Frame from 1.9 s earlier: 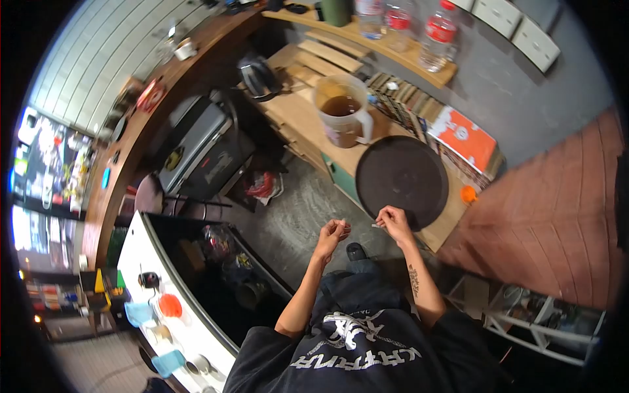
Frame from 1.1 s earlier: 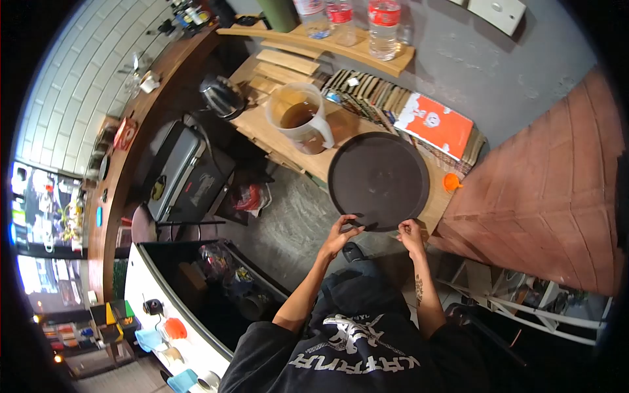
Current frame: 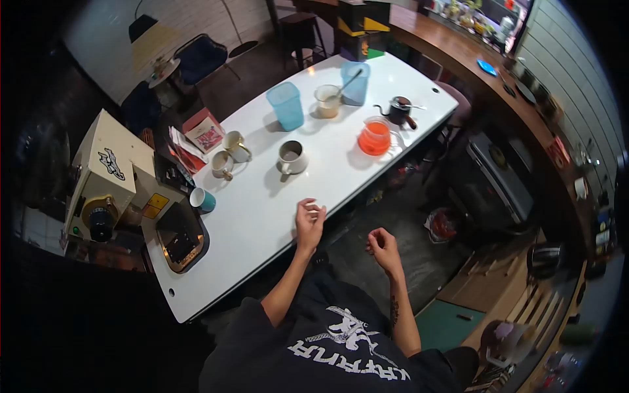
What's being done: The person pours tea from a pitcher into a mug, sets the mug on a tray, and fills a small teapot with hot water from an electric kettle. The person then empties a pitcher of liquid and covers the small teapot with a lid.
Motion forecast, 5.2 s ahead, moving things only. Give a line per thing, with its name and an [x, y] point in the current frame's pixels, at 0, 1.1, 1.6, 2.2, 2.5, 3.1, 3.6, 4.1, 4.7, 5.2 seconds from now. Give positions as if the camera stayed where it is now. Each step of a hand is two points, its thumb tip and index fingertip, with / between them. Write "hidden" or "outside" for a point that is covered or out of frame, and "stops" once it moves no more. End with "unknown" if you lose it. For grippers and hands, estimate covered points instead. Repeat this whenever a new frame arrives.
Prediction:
white ceramic mug: [292, 157] [361, 172] [501, 277] [531, 304] [537, 305] [539, 296] [537, 289] [534, 286] [531, 281] [530, 280]
large translucent plastic pitcher: [509, 342] [509, 342] [509, 342] [512, 344] [515, 340] [533, 322] [535, 313] [540, 307] [538, 300] [539, 298]
left hand: [325, 209]/[315, 200] [354, 182]/[359, 198] [494, 282]/[487, 292] [527, 302]/[521, 305] [535, 300]/[529, 302] [540, 289]/[531, 293] [537, 283]/[528, 287] [534, 279]/[525, 285] [531, 274]/[522, 279] [530, 273]/[522, 279]
right hand: [371, 235]/[370, 238] [416, 238]/[412, 240] [489, 360]/[486, 355] [502, 368]/[499, 357] [506, 365]/[501, 359] [535, 342]/[525, 343] [539, 329]/[528, 333] [546, 320]/[535, 327] [544, 311]/[534, 317] [545, 310]/[535, 316]

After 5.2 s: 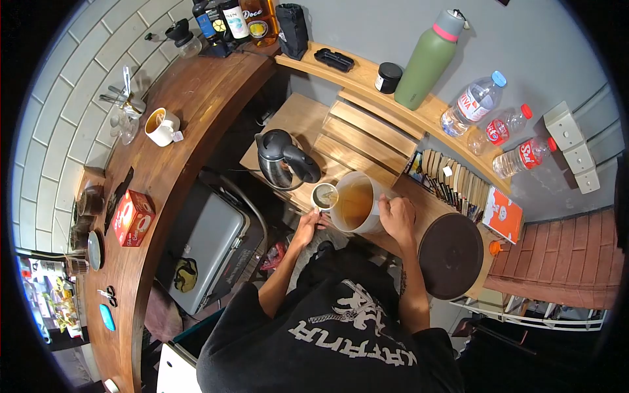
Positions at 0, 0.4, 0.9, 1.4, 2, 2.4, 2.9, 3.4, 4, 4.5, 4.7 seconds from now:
white ceramic mug: [324, 197] [325, 198] [324, 198] [323, 197] [324, 198] [336, 195] [362, 181] [401, 184] [423, 195] [434, 207] [435, 210]
large translucent plastic pitcher: [358, 202] [356, 203] [355, 203] [354, 202] [356, 202] [381, 202] [411, 209] [416, 215] [420, 218] stops
left hand: [316, 208]/[325, 215] [315, 208]/[325, 217] [314, 209]/[323, 218] [313, 209]/[322, 218] [314, 209]/[322, 218] [324, 206]/[331, 217] [349, 190]/[352, 208] [393, 196]/[383, 210] [421, 214]/[410, 215] [433, 226]/[422, 224] [434, 230]/[424, 227]
right hand: [380, 196]/[388, 213] [378, 197]/[387, 213] [377, 197]/[386, 212] [377, 197]/[386, 213] [379, 196]/[388, 213] [415, 198]/[418, 215] [446, 219]/[438, 234] [447, 227]/[440, 242] [450, 231]/[441, 245] stops

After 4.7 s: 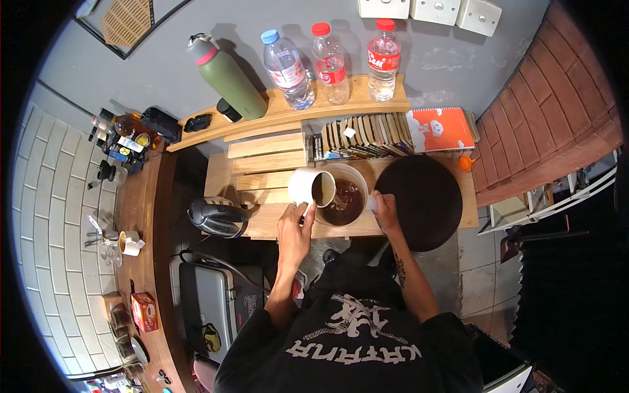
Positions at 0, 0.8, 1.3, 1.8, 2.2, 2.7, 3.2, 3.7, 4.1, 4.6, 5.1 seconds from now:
white ceramic mug: [312, 188] [329, 195] [384, 200] [421, 202] [423, 197] [421, 200] [421, 200] hidden hidden hidden hidden
left hand: [313, 207]/[309, 209] [315, 210]/[328, 225] [367, 217]/[381, 227] [416, 212]/[421, 219] [418, 206]/[422, 214] [390, 248]/[388, 249] [340, 383]/[343, 376] outside outside outside outside
right hand: [374, 191]/[374, 209] [384, 196]/[381, 198] [438, 214]/[437, 217] [452, 238]/[453, 238] [444, 235]/[446, 237] [411, 253]/[417, 253] [344, 357]/[349, 354] outside outside outside outside

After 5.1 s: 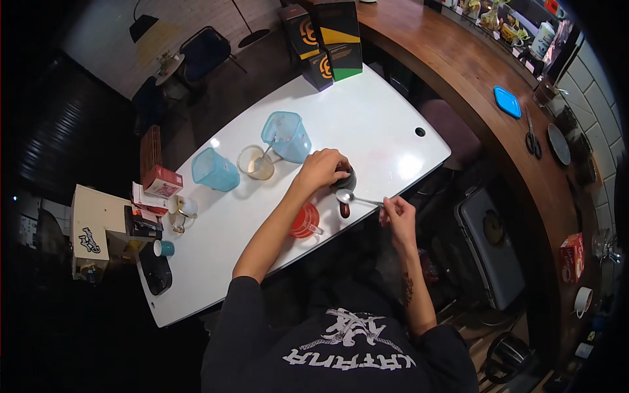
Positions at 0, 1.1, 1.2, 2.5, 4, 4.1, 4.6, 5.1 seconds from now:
small black gooseneck teapot: [343, 180] [343, 180] [343, 180] [343, 180] [341, 179] [345, 178] [409, 250] [444, 319]
round black teapot lid: [342, 172] [314, 145] [312, 146] [261, 201] [264, 210] stops
long metal spoon: [360, 199] [398, 205] [398, 203] [368, 180] stops
left hand: [346, 178]/[346, 168] [318, 152]/[324, 134] [315, 153]/[321, 134] [254, 211]/[248, 202] [257, 206]/[252, 198] [266, 213]/[266, 205] [381, 269]/[382, 272] [426, 338]/[425, 341]
right hand: [386, 198]/[385, 207] [425, 208]/[422, 218] [423, 208]/[421, 217] [370, 197]/[379, 194] [342, 199]/[338, 208] [343, 203]/[339, 212] [388, 283]/[381, 285] [420, 337]/[413, 333]

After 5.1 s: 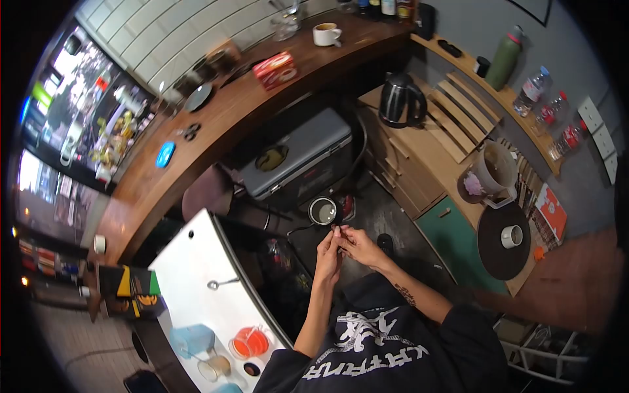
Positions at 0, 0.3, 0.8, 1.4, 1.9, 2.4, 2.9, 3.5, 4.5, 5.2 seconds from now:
small black gooseneck teapot: [323, 212] [343, 177] [339, 138] [324, 154] [293, 183] [284, 208] [281, 208] [283, 206] [278, 207] [273, 211]
black and steel electric kettle: [400, 100] [400, 100] [398, 100] [384, 85] [331, 151] [310, 170] [305, 169] [300, 165] [292, 167] [289, 167]
left hand: [335, 231]/[346, 228] [354, 193]/[361, 195] [350, 148]/[352, 152] [321, 167]/[334, 170] [294, 198]/[305, 203] [288, 221]/[296, 223] [284, 223]/[293, 224] [284, 222]/[296, 221] [278, 224]/[292, 222] [272, 226]/[290, 227]
right hand: [335, 238]/[336, 243] [389, 183]/[388, 186] [411, 103]/[414, 103] [406, 81]/[407, 80] [342, 128]/[337, 122] [309, 158]/[303, 152] [298, 160]/[288, 153] [290, 158]/[282, 151] [280, 158]/[269, 155] [277, 159]/[266, 156]

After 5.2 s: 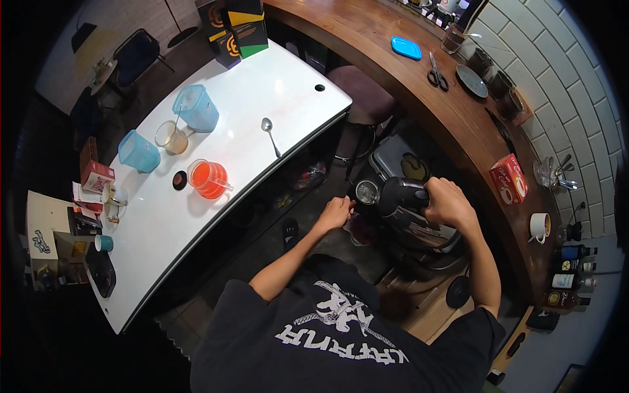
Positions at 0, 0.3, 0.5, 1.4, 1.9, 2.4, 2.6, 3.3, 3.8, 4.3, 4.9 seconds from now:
small black gooseneck teapot: [366, 193] [366, 192] [366, 191] [353, 179] [298, 139] [248, 125] [246, 127] [256, 134] stops
black and steel electric kettle: [417, 214] [416, 213] [416, 212] [402, 202] [399, 184] [410, 183] [414, 188] [452, 249] [482, 298] [490, 307] [485, 308]
left hand: [349, 195]/[349, 214] [348, 196]/[348, 214] [348, 194]/[347, 213] [333, 183]/[337, 203] [279, 148]/[288, 165] [237, 138]/[247, 147] [236, 140]/[245, 148] [264, 161]/[278, 178] [481, 297]/[481, 294] [496, 313]/[504, 306] [492, 317]/[497, 307]
right hand: [429, 211]/[431, 195] [431, 207]/[431, 193] [430, 208]/[430, 192] [428, 214]/[431, 199] [428, 205]/[439, 198] [430, 207]/[435, 206] [433, 212]/[436, 212] [447, 277]/[450, 277] [469, 312]/[471, 312] [471, 311]/[471, 313] [468, 315]/[467, 317]

